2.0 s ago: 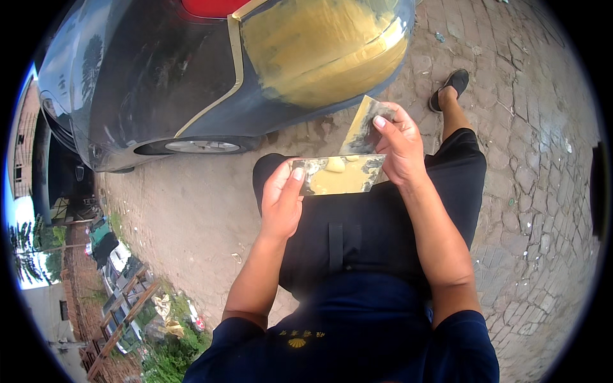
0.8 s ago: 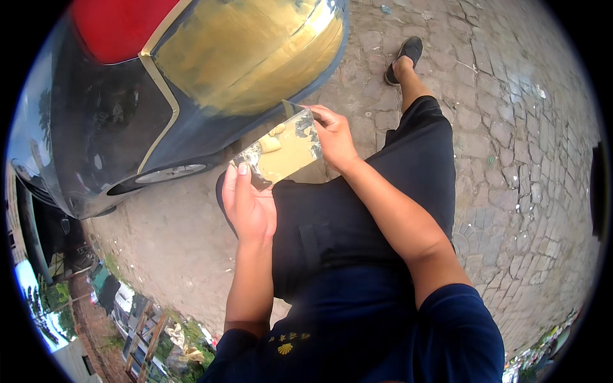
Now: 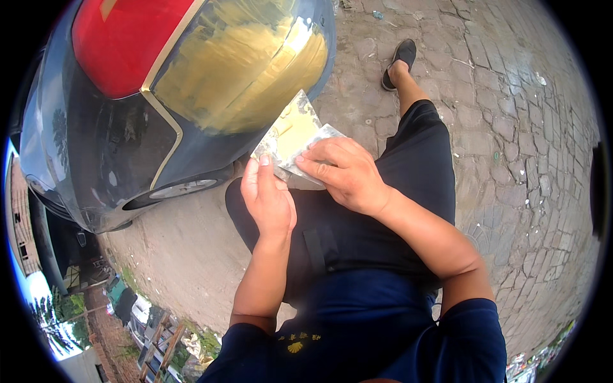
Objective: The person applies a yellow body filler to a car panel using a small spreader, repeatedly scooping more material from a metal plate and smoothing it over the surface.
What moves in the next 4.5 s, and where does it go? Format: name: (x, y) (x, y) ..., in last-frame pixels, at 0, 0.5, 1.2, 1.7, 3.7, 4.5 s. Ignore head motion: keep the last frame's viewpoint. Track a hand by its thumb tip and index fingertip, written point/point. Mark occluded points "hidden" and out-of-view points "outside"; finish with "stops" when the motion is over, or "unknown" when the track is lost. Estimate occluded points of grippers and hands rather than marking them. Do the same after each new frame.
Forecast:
metal plate with yellow filler: (289, 134) (250, 172) (246, 167) stops
small metal spreader: (314, 153) (342, 53) (327, 65) (325, 43) (325, 69) (323, 63)
left hand: (260, 157)/(269, 140) (231, 177)/(235, 164) (229, 173)/(234, 159) stops
right hand: (326, 168)/(306, 158) (346, 52)/(342, 47) (327, 56)/(321, 57) (338, 54)/(331, 42) (330, 72)/(325, 60) (324, 67)/(319, 63)

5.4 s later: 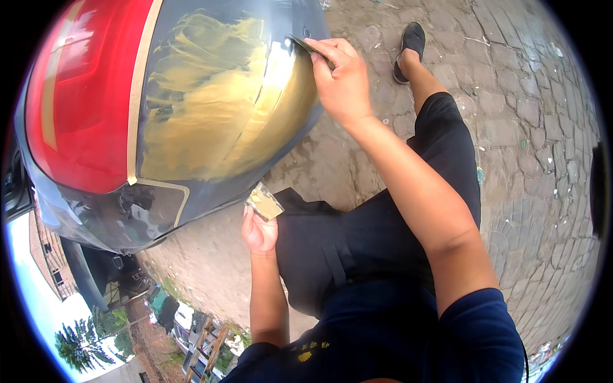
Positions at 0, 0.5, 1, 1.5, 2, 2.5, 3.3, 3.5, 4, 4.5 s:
metal plate with yellow filler: (264, 202) (272, 204) (277, 207) (276, 204) (277, 203) (276, 207) (271, 214) (269, 213) (291, 234) (282, 252)
small metal spreader: (310, 51) (312, 51) (313, 44) (309, 41) (330, 37) (343, 35) (298, 82) (297, 39) (282, 232) (328, 241)
left hand: (248, 208)/(250, 192) (253, 209)/(255, 196) (257, 208)/(260, 197) (257, 206)/(260, 194) (258, 206)/(260, 196) (257, 212)/(257, 203) (253, 219)/(252, 210) (252, 219)/(251, 211) (252, 233)/(262, 216) (243, 252)/(250, 236)
right hand: (318, 61)/(309, 46) (338, 61)/(309, 57) (328, 60)/(301, 57) (323, 57)/(294, 55) (347, 50)/(317, 38) (340, 34)/(327, 23) (306, 87)/(294, 72) (305, 53)/(294, 38) (302, 227)/(285, 221) (329, 251)/(320, 237)

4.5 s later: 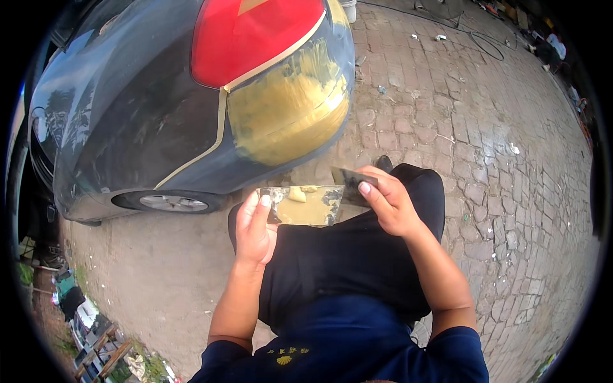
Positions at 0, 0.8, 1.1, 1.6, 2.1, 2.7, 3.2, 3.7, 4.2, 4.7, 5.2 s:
metal plate with yellow filler: (300, 206) (273, 162) (267, 142) (332, 158) (305, 177) (264, 197) (266, 201) (304, 203) (310, 190) (284, 195) (267, 168)
small metal spreader: (354, 186) (357, 170) (425, 168) (452, 198) (333, 179) (342, 96) (362, 135) (336, 168) (348, 164) (350, 158) (291, 171)
left hand: (266, 197)/(277, 186) (252, 176)/(260, 165) (247, 156)/(257, 145) (303, 171)/(309, 156) (281, 195)/(295, 179) (242, 202)/(249, 193) (244, 201)/(250, 194) (271, 193)/(281, 189) (275, 183)/(286, 173) (256, 201)/(264, 190) (251, 188)/(263, 175)
right hand: (357, 188)/(344, 188) (367, 163)/(357, 157) (435, 172)/(428, 162) (457, 202)/(457, 193) (330, 201)/(318, 182) (350, 101)/(343, 87) (369, 125)/(366, 121) (345, 160)/(334, 153) (358, 157)/(343, 157) (352, 154)/(346, 145) (296, 188)/(280, 173)

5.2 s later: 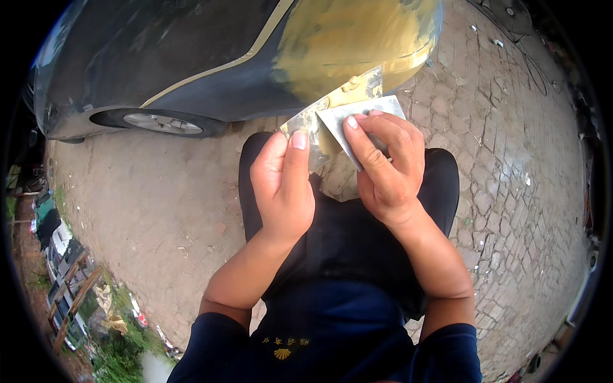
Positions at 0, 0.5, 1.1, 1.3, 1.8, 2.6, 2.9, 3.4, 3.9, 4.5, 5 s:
metal plate with yellow filler: (328, 113) (299, 133) (300, 137) (298, 137) (295, 138) (296, 139) (298, 139) (296, 139) (339, 152) (317, 131) (351, 151)
small metal spreader: (362, 128) (399, 22) (391, 13) (385, 41) (378, 75) (402, 32) (382, 71) (418, 11) (397, 139) (399, 80) (416, 151)
left hand: (297, 137)/(314, 120) (265, 138)/(278, 129) (268, 143)/(282, 132) (266, 145)/(280, 134) (263, 148)/(277, 137) (263, 147)/(277, 137) (265, 147)/(278, 135) (263, 147)/(277, 137) (290, 136)/(307, 128) (272, 131)/(286, 112) (299, 130)/(317, 117)
right hand: (357, 153)/(349, 127) (391, 36)/(377, 16) (374, 21)/(361, 4) (370, 52)/(358, 37) (376, 83)/(364, 64) (386, 45)/(375, 28) (380, 85)/(369, 65) (405, 26)/(395, 9) (415, 142)/(398, 121) (398, 88)/(385, 72) (424, 154)/(404, 136)

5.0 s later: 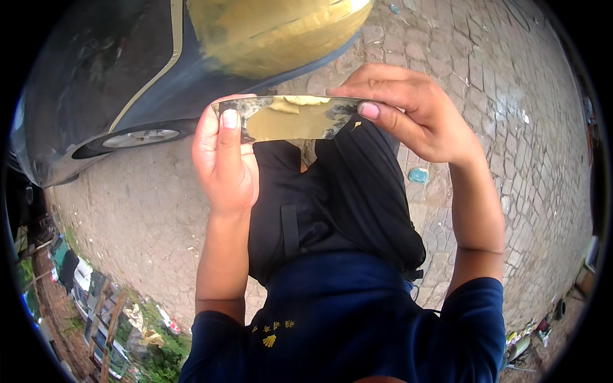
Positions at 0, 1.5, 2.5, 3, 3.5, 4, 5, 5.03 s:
metal plate with yellow filler: (287, 118) (212, 129) (237, 131) (285, 131) (397, 170) (392, 182) (306, 129) (310, 128)
small metal spreader: (352, 99) (448, 116) (467, 136) (463, 129) (460, 152) (466, 149) (446, 145) (447, 144)
left hand: (224, 113)/(243, 94) (195, 152)/(199, 132) (215, 149)/(224, 129) (255, 137)/(269, 116) (351, 155)/(371, 148) (348, 171)/(367, 165) (288, 147)/(305, 136) (290, 145)/(308, 136)
right hand: (363, 100)/(334, 86) (464, 118)/(451, 106) (481, 141)/(473, 129) (476, 138)/(468, 123) (470, 154)/(444, 148) (469, 134)/(434, 148) (455, 150)/(450, 138) (455, 149)/(450, 138)

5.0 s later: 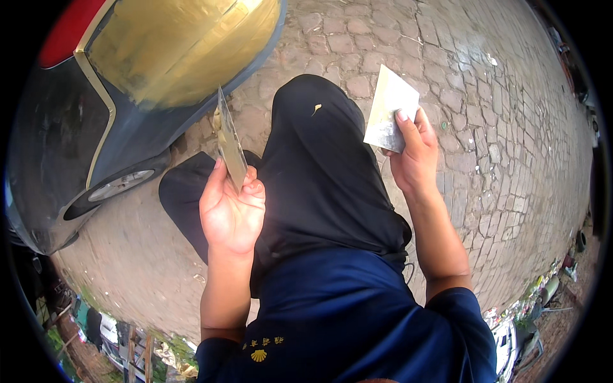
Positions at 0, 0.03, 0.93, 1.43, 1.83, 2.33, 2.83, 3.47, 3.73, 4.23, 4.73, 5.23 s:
metal plate with yellow filler: (229, 141) (233, 139) (197, 128) (240, 138) (244, 109) (322, 45) (334, 44) (347, 42) (327, 36) (271, 85) (293, 156) (260, 194)
small metal spreader: (392, 109) (392, 108) (344, 81) (390, 105) (378, 121) (352, 133) (354, 129) (360, 118) (375, 77) (454, 86) (394, 113) (313, 128)
left hand: (218, 163)/(228, 149) (220, 161)/(231, 148) (183, 159)/(188, 144) (212, 163)/(219, 149) (222, 137)/(230, 122) (283, 51)/(296, 42) (297, 43)/(312, 30) (310, 38)/(324, 27) (294, 34)/(302, 22) (236, 90)/(252, 70) (225, 147)/(242, 129) (185, 179)/(204, 164)
right hand: (402, 111)/(394, 101) (402, 110)/(395, 100) (362, 84)/(339, 69) (395, 98)/(373, 86) (378, 115)/(369, 108) (351, 119)/(344, 121) (354, 115)/(348, 121) (359, 106)/(359, 115) (381, 67)/(375, 70) (460, 88)/(451, 77) (386, 125)/(374, 110) (309, 130)/(316, 113)

